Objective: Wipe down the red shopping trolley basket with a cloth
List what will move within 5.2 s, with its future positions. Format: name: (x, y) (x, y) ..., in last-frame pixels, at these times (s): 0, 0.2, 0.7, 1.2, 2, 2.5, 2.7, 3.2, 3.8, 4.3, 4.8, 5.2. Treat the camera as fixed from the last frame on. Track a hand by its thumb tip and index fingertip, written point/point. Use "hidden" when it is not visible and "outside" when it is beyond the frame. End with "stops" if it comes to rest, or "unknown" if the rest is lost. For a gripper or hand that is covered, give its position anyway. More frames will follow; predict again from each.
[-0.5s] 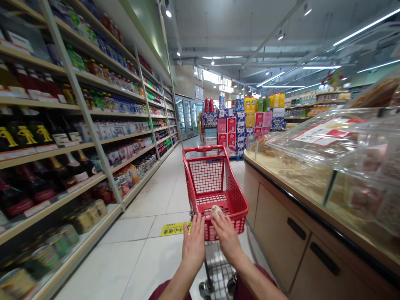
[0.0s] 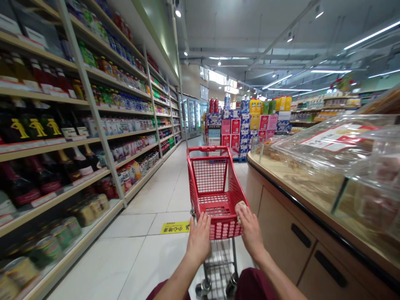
red shopping trolley: (216, 197) (215, 196) (215, 199) (214, 200) (201, 207) (195, 210) (200, 211) (206, 210) (207, 212) (207, 211) (206, 209) (205, 209)
small white cloth: (240, 208) (225, 210) (233, 212) (252, 206) (253, 212) (249, 210) (230, 205) (243, 204) (193, 202) (168, 194) (213, 201) (240, 206)
left hand: (204, 237)/(210, 216) (205, 239)/(210, 216) (203, 239)/(205, 220) (221, 234)/(223, 215) (193, 223)/(197, 203) (196, 232)/(197, 208) (194, 227)/(196, 205) (195, 227)/(197, 206) (174, 222)/(179, 201) (146, 217)/(150, 194) (178, 221)/(183, 199) (190, 221)/(193, 201)
right hand: (240, 221)/(231, 208) (232, 224)/(222, 212) (233, 225)/(226, 214) (254, 218)/(246, 206) (253, 224)/(246, 208) (251, 225)/(244, 209) (239, 222)/(229, 208) (242, 216)/(234, 200) (201, 216)/(191, 202) (175, 209)/(165, 198) (220, 214)/(209, 201) (244, 221)/(235, 207)

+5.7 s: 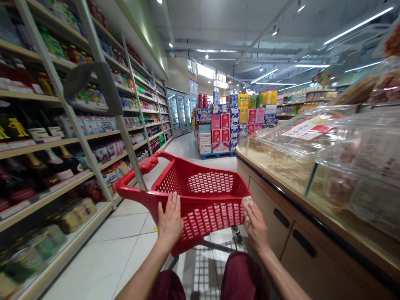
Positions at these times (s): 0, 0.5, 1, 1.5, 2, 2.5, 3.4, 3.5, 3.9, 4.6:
small white cloth: (247, 203) (224, 199) (209, 219) (194, 217) (178, 199) (159, 200) (175, 223) (179, 206) (204, 200) (226, 200)
left hand: (178, 217)/(179, 197) (177, 218)/(179, 198) (174, 222)/(179, 199) (173, 222)/(178, 201) (150, 217)/(157, 195) (133, 213)/(141, 193) (134, 213)/(144, 194) (138, 213)/(145, 193) (162, 213)/(169, 194) (181, 214)/(186, 195)
right hand: (251, 221)/(244, 207) (230, 218)/(222, 208) (211, 226)/(202, 218) (197, 230)/(187, 223) (184, 218)/(174, 209) (160, 219)/(151, 212) (173, 227)/(165, 223) (182, 222)/(173, 215) (208, 217)/(200, 209) (232, 219)/(223, 211)

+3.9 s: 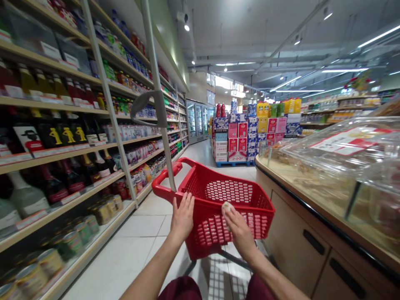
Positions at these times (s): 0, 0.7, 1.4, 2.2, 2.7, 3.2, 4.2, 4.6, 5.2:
red shopping trolley: (216, 208) (214, 207) (213, 208) (211, 210) (213, 212) (211, 212) (211, 214) (215, 214) (218, 216)
small white cloth: (226, 208) (249, 211) (263, 228) (249, 206) (240, 211) (268, 214) (253, 213) (231, 206) (248, 205)
left hand: (187, 215)/(194, 198) (205, 218)/(209, 201) (209, 221)/(212, 202) (203, 226)/(208, 206) (204, 228)/(208, 207) (211, 231)/(212, 210) (207, 234)/(209, 211) (211, 229)/(214, 207) (199, 228)/(202, 205)
right hand: (230, 226)/(223, 216) (255, 232)/(246, 222) (269, 238)/(258, 228) (256, 224)/(246, 211) (241, 224)/(231, 212) (270, 223)/(260, 210) (264, 227)/(256, 212) (244, 218)/(233, 205) (249, 218)/(238, 203)

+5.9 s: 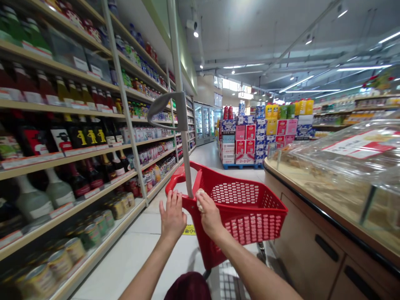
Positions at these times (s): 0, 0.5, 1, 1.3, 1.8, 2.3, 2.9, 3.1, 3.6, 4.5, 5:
red shopping trolley: (229, 213) (229, 214) (230, 212) (230, 213) (230, 215) (228, 214) (222, 212) (220, 211) (221, 209) stops
small white cloth: (200, 196) (197, 196) (195, 146) (191, 190) (195, 195) (238, 204) (236, 205) (278, 209) (271, 207) (250, 207) (263, 207)
left hand: (181, 211)/(182, 193) (181, 214)/(183, 194) (181, 215)/(185, 194) (181, 216)/(187, 195) (178, 217)/(185, 195) (181, 214)/(184, 194) (211, 223)/(213, 203) (212, 224)/(215, 205) (217, 225)/(218, 205) stops
right hand: (204, 207)/(197, 195) (202, 209)/(195, 197) (204, 167)/(195, 155) (199, 201)/(187, 195) (202, 203)/(190, 197) (238, 212)/(227, 202) (249, 219)/(236, 207) (277, 220)/(268, 206) (278, 221)/(267, 207) (263, 222)/(252, 210) (268, 222)/(258, 207)

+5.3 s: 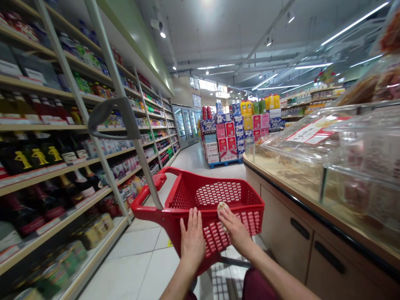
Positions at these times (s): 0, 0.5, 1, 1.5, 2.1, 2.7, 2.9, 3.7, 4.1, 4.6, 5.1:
red shopping trolley: (203, 215) (206, 215) (206, 214) (207, 214) (208, 212) (211, 209) (210, 213) (204, 216) (201, 212) (206, 208) (204, 211)
small white cloth: (222, 208) (239, 203) (234, 203) (214, 202) (178, 207) (169, 151) (177, 190) (201, 157) (208, 200) (219, 183) (230, 183)
left hand: (199, 235)/(200, 212) (199, 236)/(201, 212) (192, 235)/(192, 211) (145, 220)/(145, 202) (155, 223)/(158, 201) (173, 211)/(173, 199) (174, 212)/(176, 201) (204, 217)/(203, 205) (206, 209)/(199, 195) (201, 208)/(197, 191) (199, 217)/(198, 195)
right hand: (234, 222)/(222, 212) (241, 217)/(229, 204) (239, 215)/(228, 202) (223, 213)/(212, 201) (188, 230)/(177, 223) (176, 171)/(165, 161) (187, 198)/(175, 196) (210, 172)/(197, 168) (219, 213)/(205, 204) (227, 197)/(216, 189) (228, 192)/(218, 184)

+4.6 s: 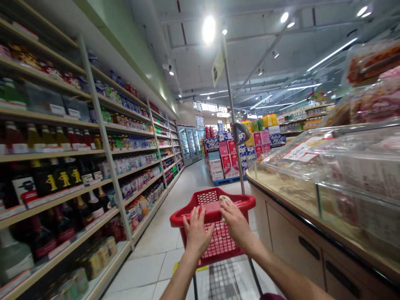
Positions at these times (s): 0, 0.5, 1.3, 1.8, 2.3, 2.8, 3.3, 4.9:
red shopping trolley: (214, 225) (212, 228) (213, 230) (213, 231) (210, 230) (209, 231) (208, 232) (203, 233)
small white cloth: (224, 201) (234, 200) (229, 202) (226, 204) (223, 209) (210, 215) (226, 216) (211, 213)
left hand: (210, 225)/(205, 209) (208, 234)/(206, 212) (194, 236)/(194, 215) (195, 235)/(195, 214) (230, 215)/(223, 203) (202, 209)/(203, 206) (218, 208)/(216, 209) (204, 211)/(207, 209)
right hand: (233, 213)/(222, 206) (233, 209)/(223, 201) (230, 211)/(219, 206) (230, 211)/(221, 204) (232, 221)/(225, 202) (235, 220)/(228, 203) (234, 224)/(225, 205) (235, 218)/(228, 207)

